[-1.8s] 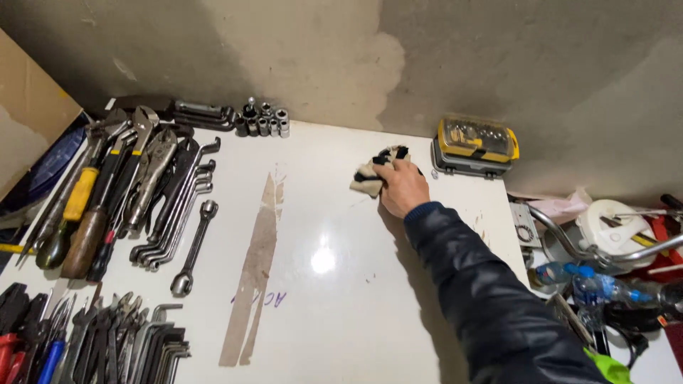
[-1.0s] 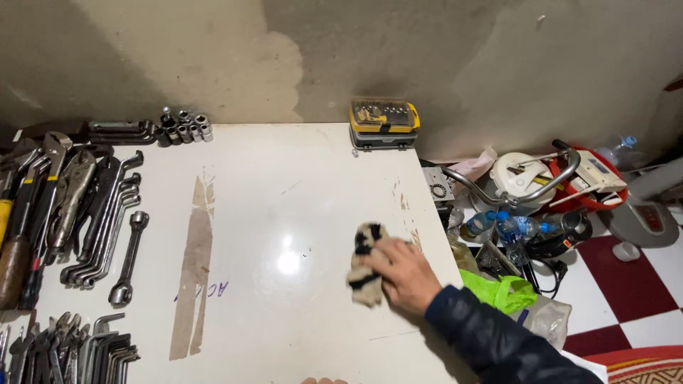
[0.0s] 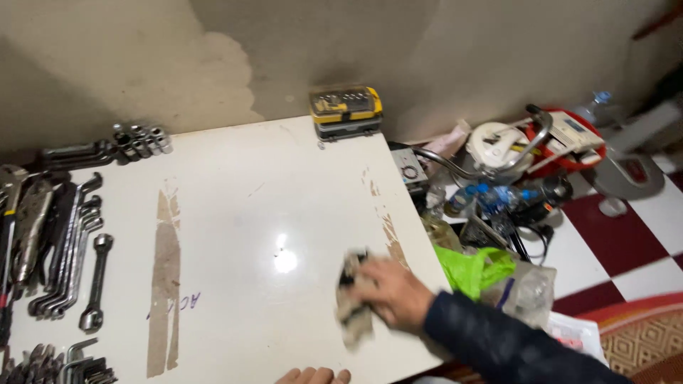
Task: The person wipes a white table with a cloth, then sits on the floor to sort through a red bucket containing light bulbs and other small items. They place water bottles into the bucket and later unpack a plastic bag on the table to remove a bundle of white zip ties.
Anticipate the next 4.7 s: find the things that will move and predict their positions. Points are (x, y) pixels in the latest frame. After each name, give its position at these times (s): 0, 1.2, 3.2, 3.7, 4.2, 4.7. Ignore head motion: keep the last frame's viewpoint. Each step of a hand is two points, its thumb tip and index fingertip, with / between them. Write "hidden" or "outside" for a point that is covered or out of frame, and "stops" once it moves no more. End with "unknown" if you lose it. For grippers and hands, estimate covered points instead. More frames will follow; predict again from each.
beige and black cloth: (354, 295) (374, 231) stops
left hand: (343, 379)/(338, 378) (321, 349)/(326, 319) unknown
right hand: (368, 297)/(343, 294) outside outside outside outside outside

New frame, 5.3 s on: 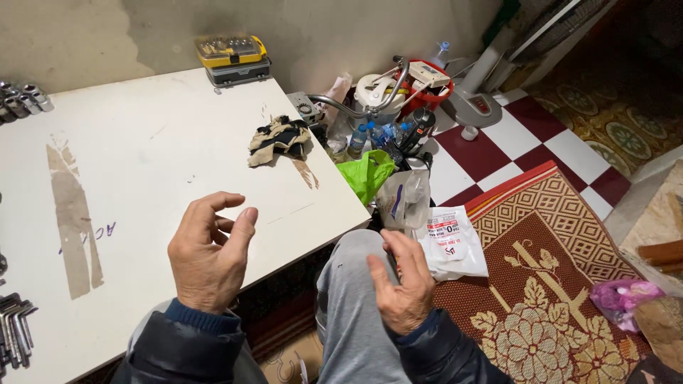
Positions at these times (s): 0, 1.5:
left hand: (250, 213)/(239, 202) (255, 240)/(247, 236)
right hand: (372, 258)/(383, 233) (358, 276)/(361, 253)

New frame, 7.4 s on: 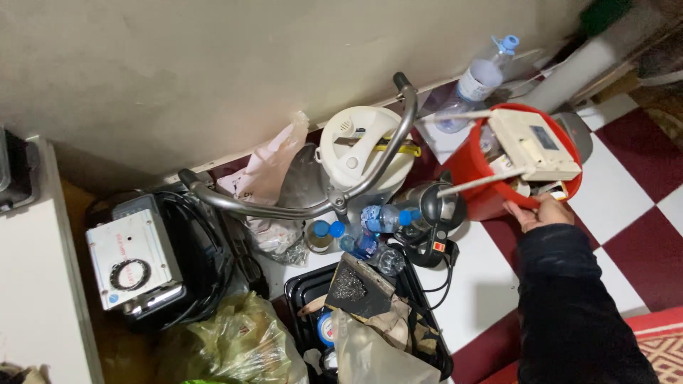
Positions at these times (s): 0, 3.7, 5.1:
white router with two antennas: (534, 144) outside outside
right hand: (538, 202)/(536, 204) outside outside

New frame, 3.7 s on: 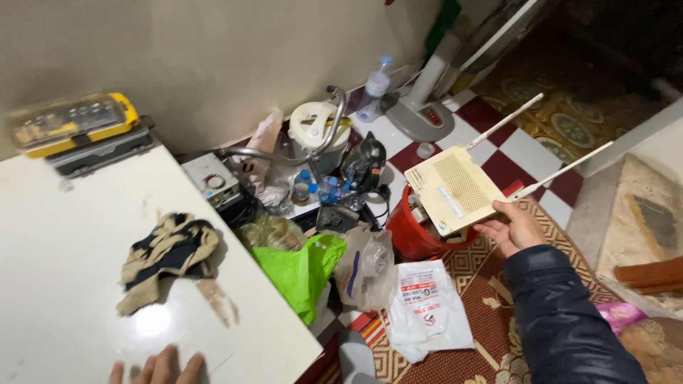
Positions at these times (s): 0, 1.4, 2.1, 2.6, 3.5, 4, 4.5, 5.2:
red bucket with white handle: (427, 226) (427, 226) (462, 199) (481, 185) outside hidden hidden outside
white router with two antennas: (455, 190) (342, 265) stops
left hand: (192, 377)/(195, 357) (187, 373)/(159, 363) unknown
right hand: (500, 206)/(492, 201) (432, 252)/(416, 265) (453, 233)/(445, 242) (486, 227)/(476, 225) (547, 377)/(526, 363) outside outside outside

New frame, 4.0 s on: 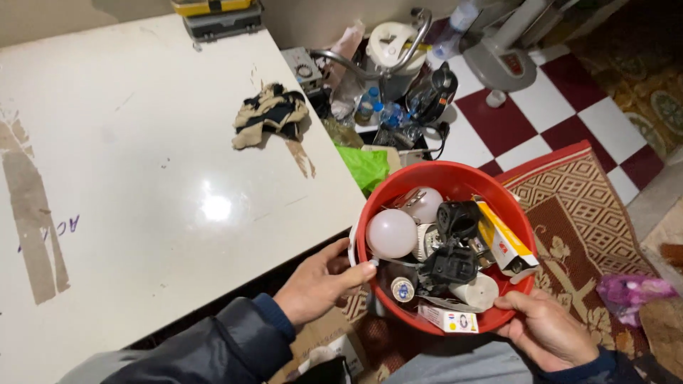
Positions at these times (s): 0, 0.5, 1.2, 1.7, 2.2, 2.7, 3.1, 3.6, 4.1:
red bucket with white handle: hidden (367, 318) (355, 291) (362, 285) (336, 293) (303, 296) (304, 293) (310, 294) (317, 299)
yellow and white carton: (504, 241) (504, 241) (504, 241) (504, 241) (504, 241) (504, 241) (504, 241) (504, 241) (381, 278)
left hand: (367, 271)/(354, 242) (339, 323)/(333, 274) (318, 338)/(296, 286) (330, 352)/(304, 306) (315, 350)/(306, 320) (345, 353)/(347, 348) outside (309, 328)/(282, 303) (307, 339)/(287, 302)
right hand: (502, 302)/(484, 289) (448, 327)/(437, 316) (415, 338)/(410, 321) (414, 334)/(408, 317) (389, 325)/(385, 312) (397, 316)/(406, 293) (402, 288)/(411, 272) (406, 287)/(404, 276) (394, 296)/(399, 283)

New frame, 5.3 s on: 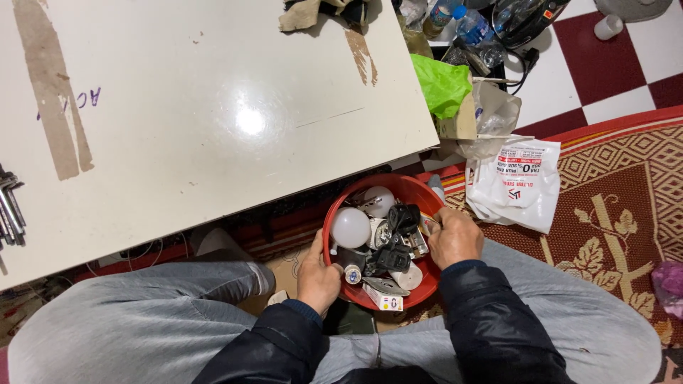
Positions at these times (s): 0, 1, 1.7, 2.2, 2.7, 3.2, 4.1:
black power adapter: (393, 257) (393, 257) (385, 253) (403, 252) (421, 235) (392, 228) (393, 220)
right hand: (432, 226)/(436, 221) (414, 218)/(415, 192) (390, 265)/(386, 230) (402, 265)/(394, 239) (425, 241)/(420, 211) (397, 233)/(394, 210) (392, 233)/(401, 203)

